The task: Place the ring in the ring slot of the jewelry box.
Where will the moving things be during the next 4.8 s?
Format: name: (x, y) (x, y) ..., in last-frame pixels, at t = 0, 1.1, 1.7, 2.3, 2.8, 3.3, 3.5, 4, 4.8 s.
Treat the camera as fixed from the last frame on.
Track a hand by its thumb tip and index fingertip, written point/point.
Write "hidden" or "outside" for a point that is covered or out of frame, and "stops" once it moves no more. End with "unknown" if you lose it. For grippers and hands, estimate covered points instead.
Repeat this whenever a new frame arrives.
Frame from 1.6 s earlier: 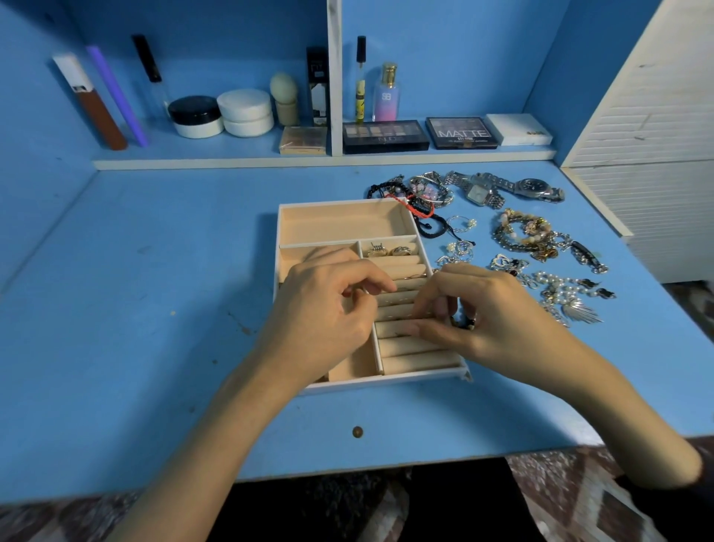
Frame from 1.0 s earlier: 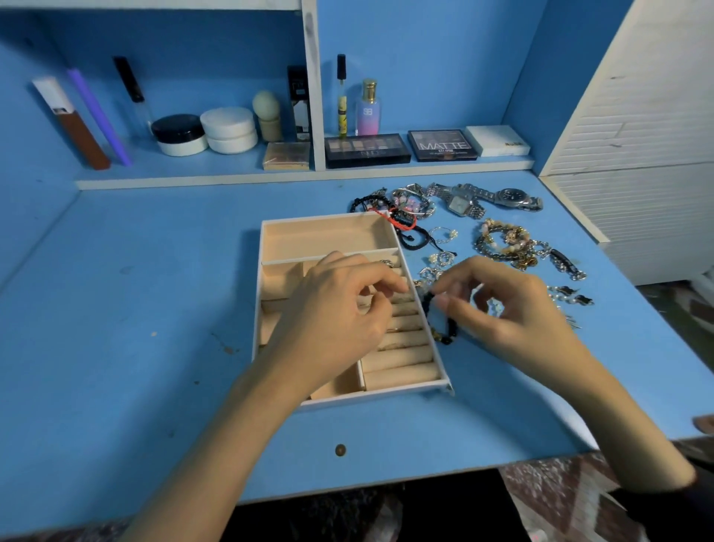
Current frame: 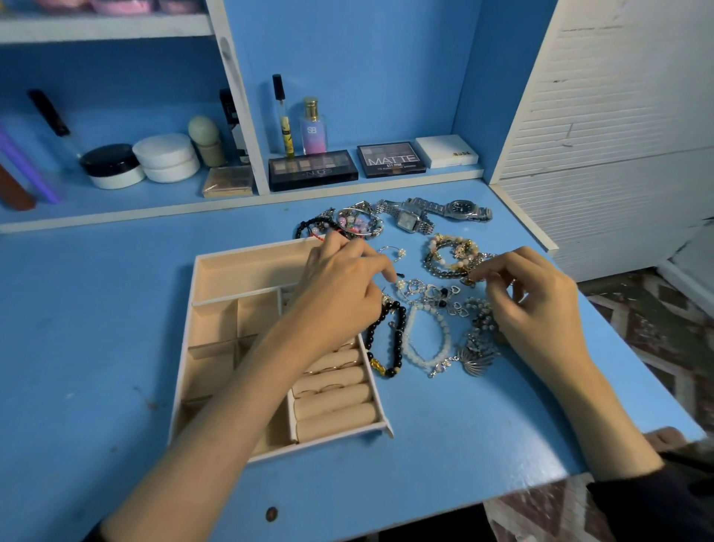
black bead bracelet with gold charm: (386, 338) hidden hidden hidden hidden hidden hidden hidden (389, 299)
pale blue bead bracelet: (426, 336) (426, 336) (426, 336) (426, 336) (426, 336) (426, 336) (426, 336) (426, 336) (449, 349)
silver chain bracelet with black bar: (513, 275) (513, 275) (513, 275) (512, 265) (506, 264) (500, 303) (501, 304) hidden hidden
left hand: (372, 271)/(403, 267) (399, 275)/(435, 256) (438, 290)/(479, 294) (437, 278)/(465, 296) (413, 273)/(448, 279) (399, 284)/(447, 281) (390, 282)/(439, 280) (397, 304)/(441, 324) (360, 294)/(405, 305)
right hand: (492, 278)/(471, 280) (549, 287)/(507, 272) (564, 293)/(530, 266) (516, 267)/(517, 272) (507, 260)/(510, 263) (455, 302)/(468, 298) (461, 300)/(470, 302) (498, 257)/(501, 267) (461, 314)/(444, 314)

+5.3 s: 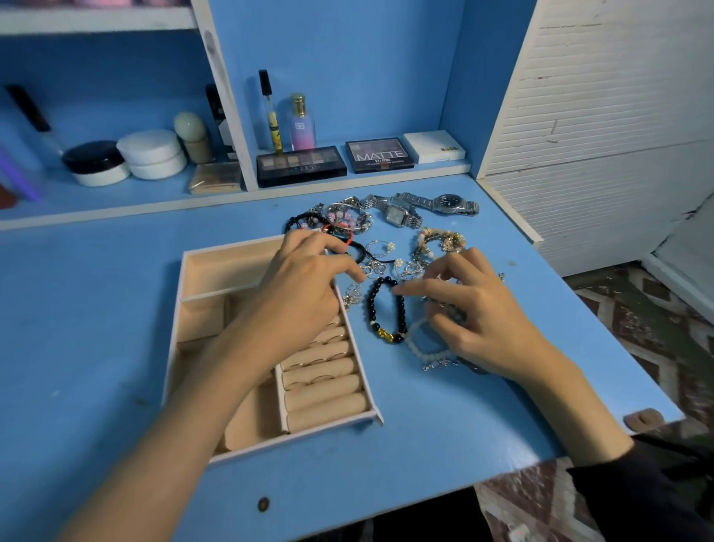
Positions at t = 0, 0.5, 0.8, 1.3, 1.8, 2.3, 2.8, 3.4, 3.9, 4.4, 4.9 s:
thin silver ring: hidden hidden hidden hidden hidden hidden (371, 289) (375, 292) (381, 289) (387, 286) (396, 308)
black bead bracelet with gold charm: (387, 310) (408, 312) (408, 311) (408, 311) (408, 311) (408, 315) (417, 318) stops
left hand: (312, 276)/(366, 270) (328, 283)/(380, 291) (328, 269)/(381, 257) (338, 269)/(378, 272) (380, 279)/(373, 270) (374, 247)/(369, 241) (385, 292)/(376, 273) (384, 293)/(380, 276) (389, 296)/(386, 284) (393, 279)/(394, 280) (407, 303)/(407, 306)
right hand: (435, 303)/(398, 290) (454, 295)/(433, 307) (451, 299)/(430, 308) (450, 297)/(431, 303) (407, 263)/(398, 259) (444, 284)/(411, 294) (470, 270)/(438, 270) (404, 267)/(410, 248) (428, 245)/(440, 253) (459, 269)/(451, 266) (482, 285)/(444, 286)

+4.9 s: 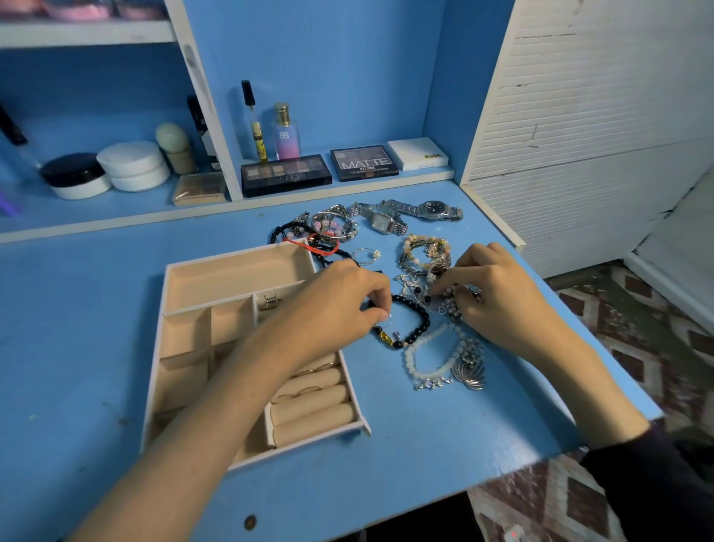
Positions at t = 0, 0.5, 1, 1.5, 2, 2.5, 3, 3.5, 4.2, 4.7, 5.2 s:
black bead bracelet with gold charm: (402, 322) (384, 309) stops
pale blue bead bracelet: (435, 353) (435, 353) (435, 353) (439, 370) (424, 340) (428, 349) (433, 362) stops
white pearl cluster jewelry: (451, 306) (453, 306) (455, 306) (459, 306) (473, 331) (473, 331) (473, 331) (473, 331) (473, 331) (473, 331) (458, 341)
left hand: (393, 311)/(393, 313) (380, 296)/(380, 301) (389, 297)/(389, 301) (456, 359)/(458, 362) (423, 326)/(419, 332) (431, 333)/(431, 338) (434, 331)/(436, 337) (421, 313)/(418, 317) (422, 326)/(425, 334) (430, 336)/(431, 344) (426, 343)/(427, 351)
right hand: (467, 290)/(429, 292) (457, 299)/(416, 302) (451, 318)/(426, 311) (508, 309)/(458, 293) (506, 307)/(476, 304) (517, 301)/(470, 278) (510, 310)/(455, 280) (507, 314)/(456, 292) (531, 313)/(490, 312) (528, 314)/(473, 304) (510, 333)/(462, 344)

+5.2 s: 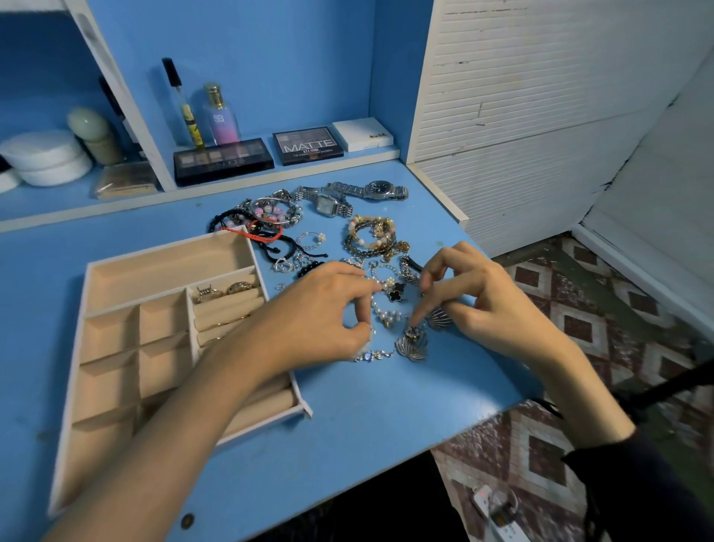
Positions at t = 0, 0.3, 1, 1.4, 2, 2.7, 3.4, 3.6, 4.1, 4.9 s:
thin silver ring: hidden hidden hidden (290, 265) (259, 267) (260, 272) (258, 272) (256, 271) (262, 275) (267, 277)
silver shell earring: (411, 346) (411, 346) (400, 316) hidden hidden hidden hidden hidden (418, 319) (418, 319)
black bead bracelet with gold charm: (312, 273) (312, 273) (312, 273) (312, 273) (323, 295) (332, 298) (339, 301) stops
pale blue bead bracelet: (350, 336) (350, 336) (350, 336) (349, 334) (375, 335) stops
white pearl cluster jewelry: (385, 314) (374, 299) (362, 295) stops
left hand: (369, 322)/(368, 329) (354, 308)/(355, 315) (325, 281)/(323, 289) (289, 254)/(289, 257) (248, 259)/(250, 262) (246, 264)/(245, 266) (248, 264)/(247, 266) (247, 263)/(245, 265) (253, 267)/(250, 269) (259, 271)/(258, 273)
right hand: (449, 304)/(404, 319) (460, 292)/(402, 287) (422, 294)/(385, 295) (343, 312)/(346, 318) (324, 288)/(353, 311) (314, 271)/(287, 266) (342, 245)/(316, 241) (340, 239)/(320, 234) (392, 251)/(366, 247) (422, 255)/(389, 260)

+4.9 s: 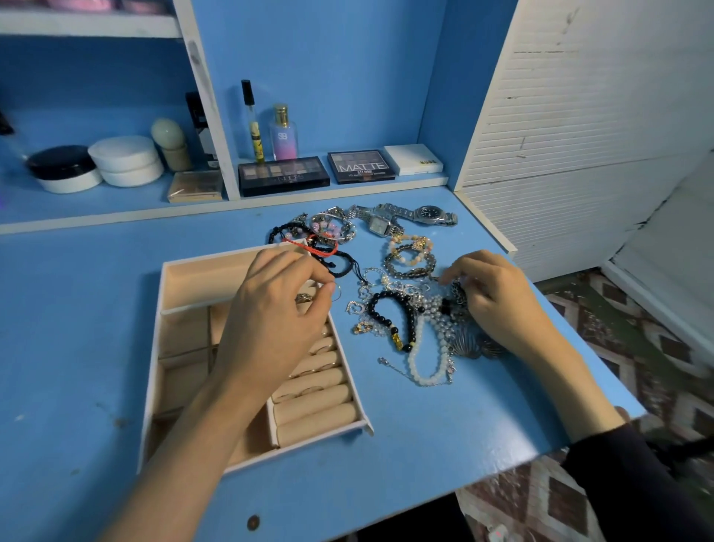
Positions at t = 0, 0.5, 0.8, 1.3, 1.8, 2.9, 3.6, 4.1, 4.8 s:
thin silver ring: (334, 292) (332, 292) (332, 292) (332, 294) (332, 295) (287, 353) (280, 355) (292, 372) (316, 411)
thin metal ring: hidden hidden hidden hidden (418, 288) (334, 370) (339, 383) (327, 373) (327, 373)
left hand: (326, 285)/(326, 288) (324, 287)/(324, 288) (325, 287)/(323, 288) (327, 285)/(325, 288) (321, 289)/(322, 290) (289, 352)/(287, 345) (281, 349)/(278, 345) (296, 363)/(292, 359) (311, 408)/(330, 400)
right hand: (474, 282)/(441, 285) (433, 274)/(416, 275) (432, 277)/(417, 278) (414, 274)/(413, 271) (407, 280)/(412, 277) (337, 376)/(335, 378) (337, 384)/(335, 384) (339, 282)/(339, 288) (352, 279)/(349, 287)

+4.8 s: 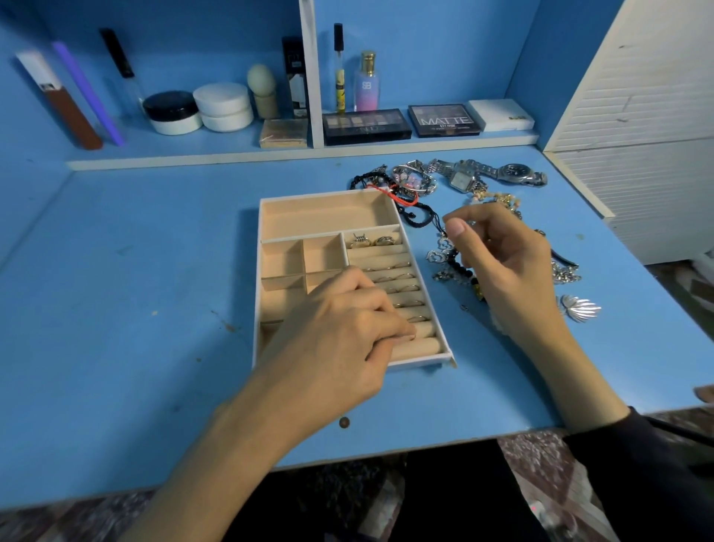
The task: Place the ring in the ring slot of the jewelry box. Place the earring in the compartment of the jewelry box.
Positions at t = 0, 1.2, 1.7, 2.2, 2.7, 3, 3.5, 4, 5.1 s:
silver shell earring: (550, 304) (550, 304) (553, 305) (533, 291) (315, 227) (289, 248) (274, 267) (274, 267) hidden
silver shell earring: (580, 308) (578, 309) (599, 259) (557, 224) (404, 198) (333, 207) (299, 221) (276, 263) hidden
left hand: (401, 334)/(417, 331) (552, 291)/(564, 282) (564, 297)/(559, 283) (560, 287)/(554, 290) (312, 235)/(310, 240) (284, 257)/(283, 259) (262, 229)/(275, 231) (223, 238)/(247, 218) (376, 228)/(392, 222)
right hand: (449, 218)/(444, 227) (580, 304)/(570, 293) (597, 240)/(595, 245) (571, 214)/(565, 215) (414, 188)/(408, 195) (337, 195)/(333, 203) (293, 212)/(293, 217) (275, 257)/(277, 260) (457, 221)/(435, 219)

